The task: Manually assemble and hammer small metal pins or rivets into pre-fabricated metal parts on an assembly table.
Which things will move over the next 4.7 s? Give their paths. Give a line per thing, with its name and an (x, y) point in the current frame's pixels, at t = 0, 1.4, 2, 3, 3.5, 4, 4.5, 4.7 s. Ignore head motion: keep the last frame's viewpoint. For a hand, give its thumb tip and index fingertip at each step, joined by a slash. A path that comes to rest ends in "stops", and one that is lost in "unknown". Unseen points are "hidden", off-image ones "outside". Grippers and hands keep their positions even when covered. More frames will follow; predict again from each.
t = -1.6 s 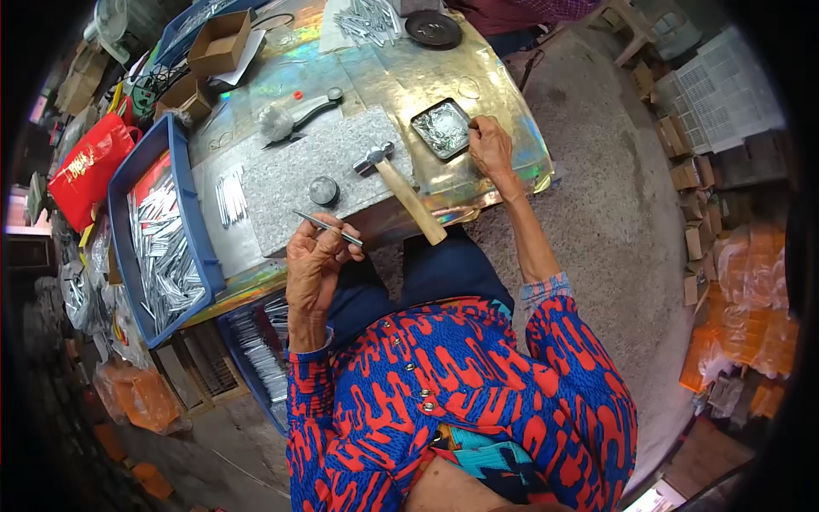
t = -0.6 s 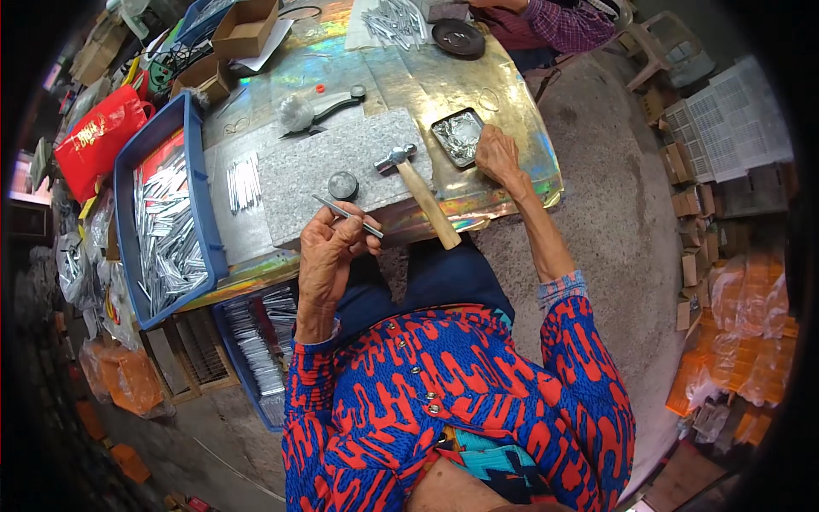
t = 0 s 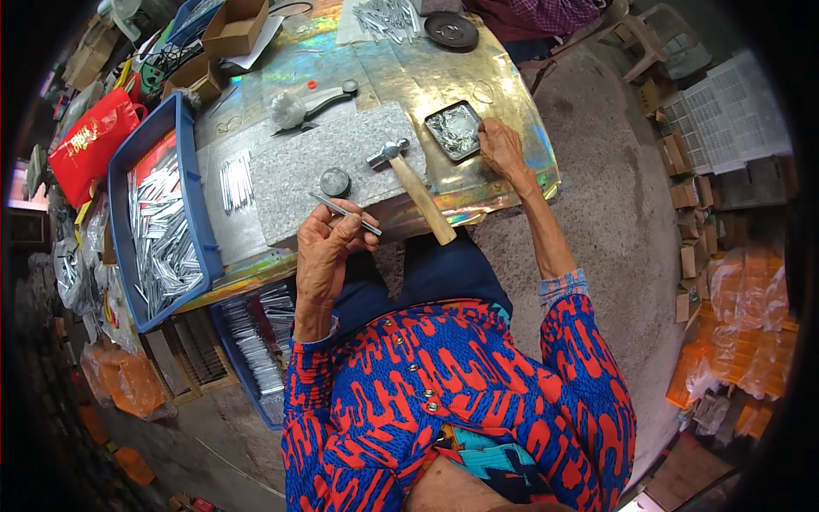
slim silver metal piece: (346, 214) (333, 196) (329, 182) (319, 187) (311, 198) (302, 183) (302, 160) (307, 155)
left hand: (353, 215)/(355, 211) (334, 193)/(340, 189) (328, 182)/(337, 177) (331, 186)/(333, 182) (330, 195)/(330, 190) (319, 183)/(318, 179) (316, 163)/(317, 162) (319, 159)/(321, 161)
right hand: (483, 132)/(487, 130) (478, 121)/(474, 119) (370, 184)/(368, 177) (371, 193)/(366, 182) (366, 202)/(364, 196) (352, 196)/(349, 178) (384, 184)/(379, 165) (388, 185)/(384, 168)

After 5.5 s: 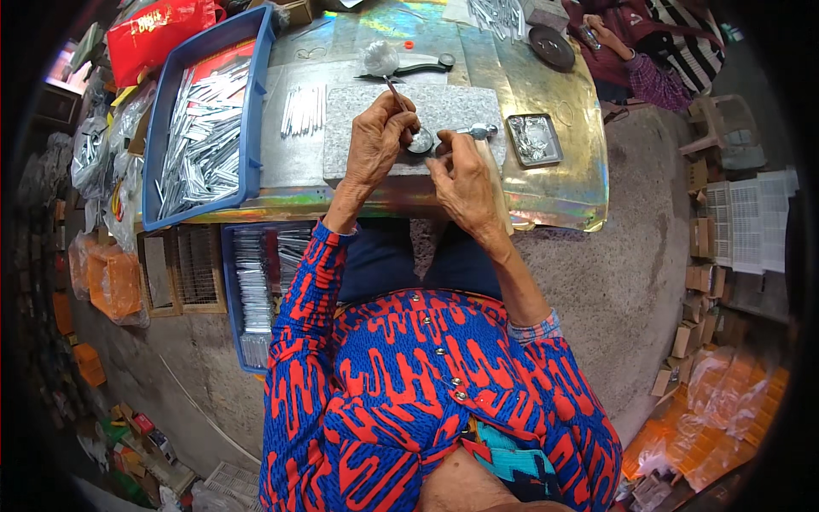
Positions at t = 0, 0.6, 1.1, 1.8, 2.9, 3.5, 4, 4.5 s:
wooden-handled hammer: (493, 173) (493, 173) (493, 173) (493, 173) (514, 139) (494, 161) (494, 170) (494, 170)
slim silver metal piece: (401, 102) (414, 115) (425, 119) (424, 128) (430, 140) (426, 136) (408, 107) (441, 123)
left hand: (411, 113)/(413, 116) (420, 120)/(419, 122) (422, 124)/(423, 123) (418, 124)/(419, 126) (423, 129)/(425, 127) (420, 124)/(425, 123) (405, 113)/(410, 120) (436, 129)/(447, 131)
right hand: (439, 159)/(442, 140) (442, 155)/(438, 133) (451, 122)/(445, 113) (425, 153)/(426, 139) (507, 167)/(517, 154) (500, 172)/(497, 193) (486, 147)/(483, 143) (468, 108)/(441, 113)

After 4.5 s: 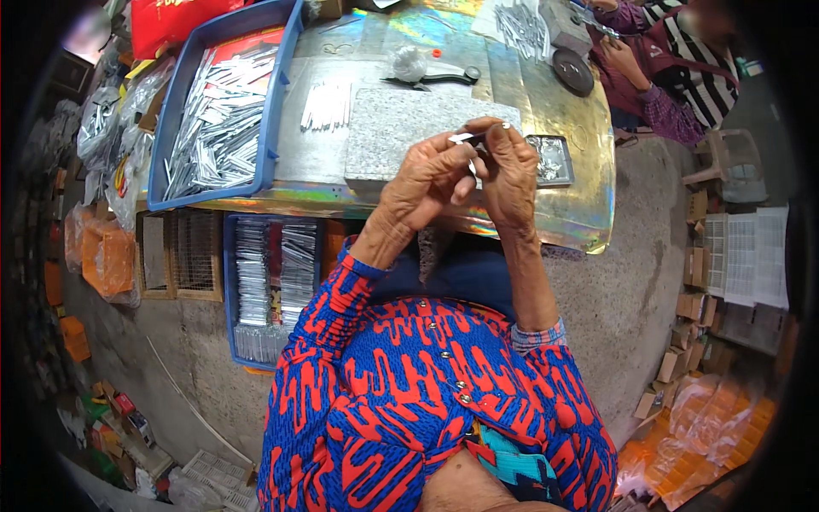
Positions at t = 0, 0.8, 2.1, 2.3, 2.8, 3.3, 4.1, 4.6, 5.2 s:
slim silver metal piece: hidden hidden hidden hidden hidden hidden (311, 120) (422, 136) (442, 155)
left hand: (466, 143)/(475, 146) (320, 110)/(313, 110) (244, 163)/(239, 156) (224, 163)/(223, 159) (247, 152)/(245, 154) (243, 154)/(243, 155) (303, 120)/(315, 113) (417, 133)/(425, 128) (429, 149)/(443, 147)
right hand: (498, 126)/(471, 128) (506, 165)/(496, 160) (552, 183)/(542, 176) (575, 178)/(568, 172) (565, 168)/(562, 164) (558, 159)/(561, 157) (561, 157)/(560, 156) (540, 144)/(536, 144) (490, 158)/(484, 155)

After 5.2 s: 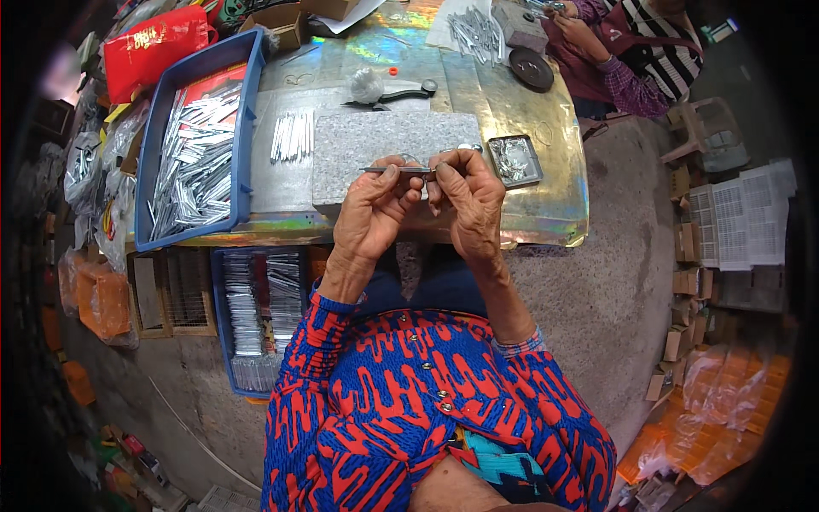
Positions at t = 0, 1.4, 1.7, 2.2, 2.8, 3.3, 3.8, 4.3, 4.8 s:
wooden-handled hammer: (478, 193) (478, 193) (478, 193) (478, 193) hidden hidden hidden (484, 188) (457, 170)
slim silver metal piece: (399, 170) (379, 172) (370, 152) (383, 136) (400, 140) (406, 148) (412, 166) (414, 171) (415, 173)
left hand: (387, 167)/(400, 163) (399, 176)/(400, 170) (388, 154)/(391, 151) (395, 143)/(399, 144) (405, 149)/(408, 148) (410, 154)/(409, 151) stops
right hand: (444, 167)/(438, 165) (426, 183)/(429, 185) (414, 183)/(407, 167) (439, 181)/(436, 166) (442, 170)/(437, 159) (409, 133)/(405, 146) (429, 183)/(441, 165) (487, 208)/(486, 217) (477, 202)/(487, 199)

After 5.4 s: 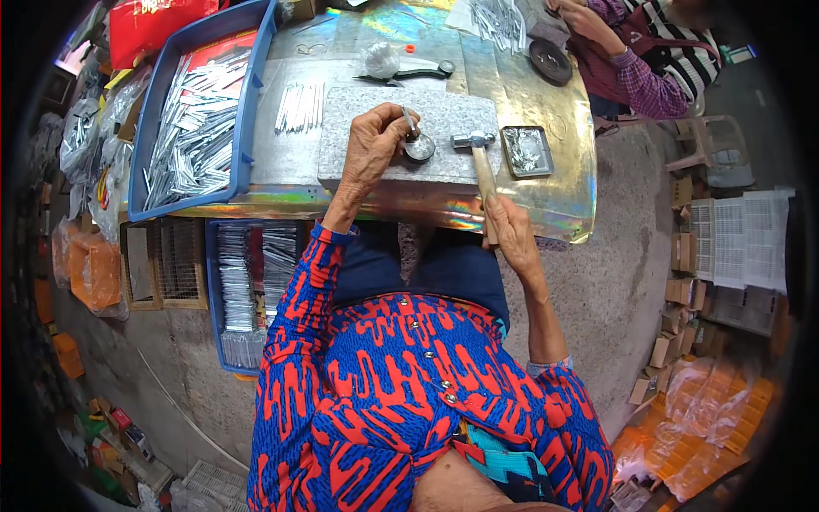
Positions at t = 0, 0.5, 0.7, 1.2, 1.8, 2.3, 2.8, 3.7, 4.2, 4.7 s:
slim silver metal piece: (411, 124) (418, 116) (434, 128) (441, 154) (301, 97) hidden hidden hidden hidden hidden
left hand: (413, 121)/(416, 123) (417, 129)/(418, 138) (425, 141)/(425, 151) (436, 185)/(429, 191) (308, 104)/(305, 104) (276, 117)/(274, 114) (220, 175)/(220, 166) (206, 169)/(206, 165) (239, 138)/(237, 137) (309, 148)/(309, 146)
right hand: (492, 198)/(489, 215) (441, 137)/(437, 121) (445, 126)/(430, 118) (460, 124)/(431, 143) (491, 158)/(482, 148) (504, 162)/(497, 151) (520, 166)/(512, 156) (537, 155)/(533, 151) (524, 146)/(528, 147) (527, 148)/(534, 148)

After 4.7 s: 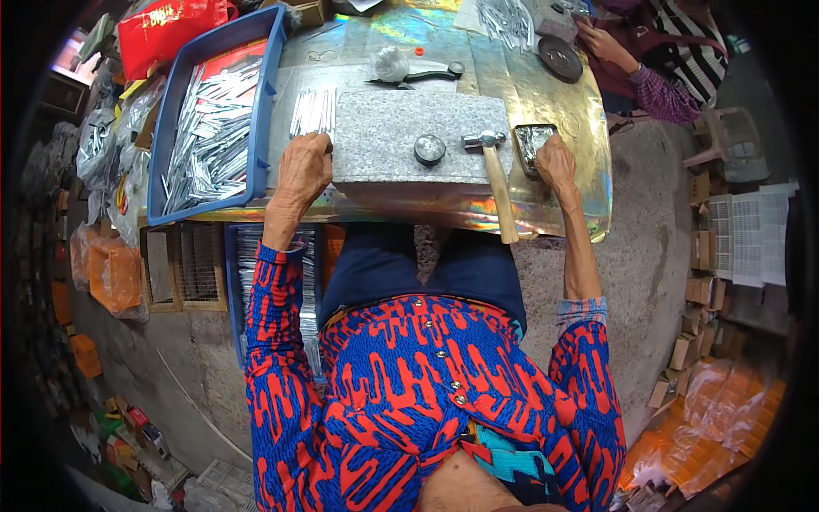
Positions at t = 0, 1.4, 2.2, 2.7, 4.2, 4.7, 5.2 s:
slim silver metal piece: hidden (421, 154) (418, 161) (413, 156) (412, 111) (434, 127) (430, 130)
left hand: (325, 152)/(324, 151) (422, 151)/(433, 146) (440, 165)/(436, 160) (439, 162)/(439, 156) (425, 123)/(427, 124) (433, 137)/(430, 133) (432, 134)/(434, 129)
right hand: (542, 147)/(548, 147) (470, 158)/(468, 158) (473, 164)/(474, 169) (468, 165)/(467, 170) (469, 165)/(463, 154) (456, 115)/(443, 113) (437, 108)/(436, 130)

